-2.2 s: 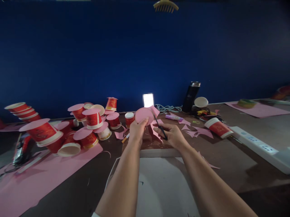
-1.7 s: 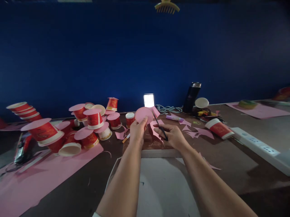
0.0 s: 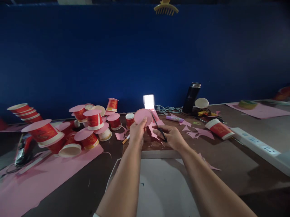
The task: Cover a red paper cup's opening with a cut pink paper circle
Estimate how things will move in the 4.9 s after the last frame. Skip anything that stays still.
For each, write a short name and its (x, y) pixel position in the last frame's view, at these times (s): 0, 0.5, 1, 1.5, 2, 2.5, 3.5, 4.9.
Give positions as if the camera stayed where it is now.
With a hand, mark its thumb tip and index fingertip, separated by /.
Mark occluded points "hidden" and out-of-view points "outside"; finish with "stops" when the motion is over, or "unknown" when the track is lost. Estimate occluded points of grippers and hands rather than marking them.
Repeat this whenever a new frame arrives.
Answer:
right hand: (153, 130)/(152, 128) (155, 129)/(153, 127) (154, 129)/(153, 127) (154, 130)/(152, 128) (155, 129)/(153, 127) (155, 129)/(154, 127) (157, 125)/(156, 125) (154, 129)/(152, 131)

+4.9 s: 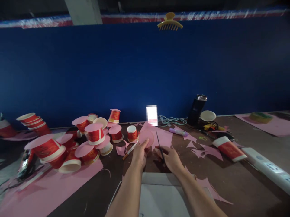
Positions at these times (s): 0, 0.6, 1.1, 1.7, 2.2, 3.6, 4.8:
pink paper circle: (146, 138) (145, 139) (146, 138) (147, 138) (147, 139) (140, 139) (143, 139)
left hand: (149, 139)/(147, 139) (149, 139)/(146, 139) (150, 138)/(147, 139) (151, 138)/(150, 140) (151, 140)/(150, 142) (142, 138)/(139, 139) (146, 137)/(143, 139)

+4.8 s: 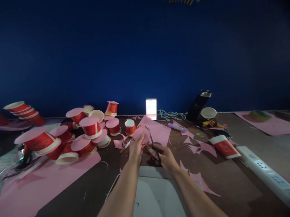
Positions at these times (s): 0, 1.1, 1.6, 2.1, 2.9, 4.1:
right hand: (150, 150)/(147, 145) (151, 148)/(148, 145) (151, 148)/(148, 146) (151, 147)/(150, 144) (150, 147)/(149, 146) (153, 145)/(155, 142)

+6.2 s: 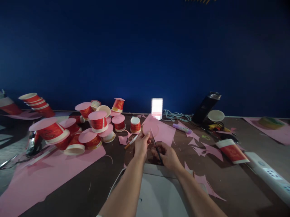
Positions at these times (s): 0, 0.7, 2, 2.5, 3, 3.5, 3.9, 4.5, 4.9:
pink paper circle: (147, 130) (147, 130) (146, 129) (143, 127) (161, 135) (159, 137) (160, 135) (155, 134) (156, 134)
black-handled scissors: (156, 147) (156, 147) (155, 147) (160, 144) (161, 148) (160, 146) (167, 145) (172, 142) (172, 142)
left hand: (150, 132)/(148, 134) (151, 132)/(148, 136) (150, 131)/(147, 134) (146, 130)/(144, 133) (160, 138)/(159, 140) (157, 139)/(156, 142) (158, 138)/(157, 141) (154, 137)/(154, 140) (155, 137)/(155, 138)
right hand: (153, 152)/(154, 147) (153, 151)/(153, 148) (153, 150)/(154, 149) (157, 148)/(164, 151) (159, 150)/(162, 150) (159, 152)/(158, 146) (168, 145)/(167, 142) (179, 135)/(177, 133) (186, 131)/(185, 123)

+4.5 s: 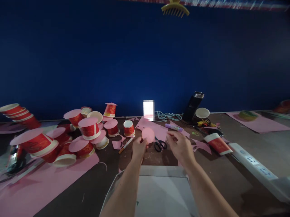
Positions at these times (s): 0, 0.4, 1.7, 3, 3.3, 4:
purple and white glue stick: (174, 127) (173, 127) (158, 133) (178, 136) (163, 141) (161, 142)
purple glue stick cap: (168, 125) (167, 125) (154, 125) (144, 138) (140, 136) (138, 136)
left hand: (147, 139)/(147, 141) (147, 139)/(148, 140) (146, 137)/(144, 132) (139, 134)/(141, 137) (141, 136)/(138, 137) (146, 145)/(147, 147)
right hand: (170, 134)/(167, 132) (177, 130)/(175, 122) (160, 139)/(160, 134) (184, 132)/(178, 134) (168, 134)/(163, 138) (164, 135)/(162, 138)

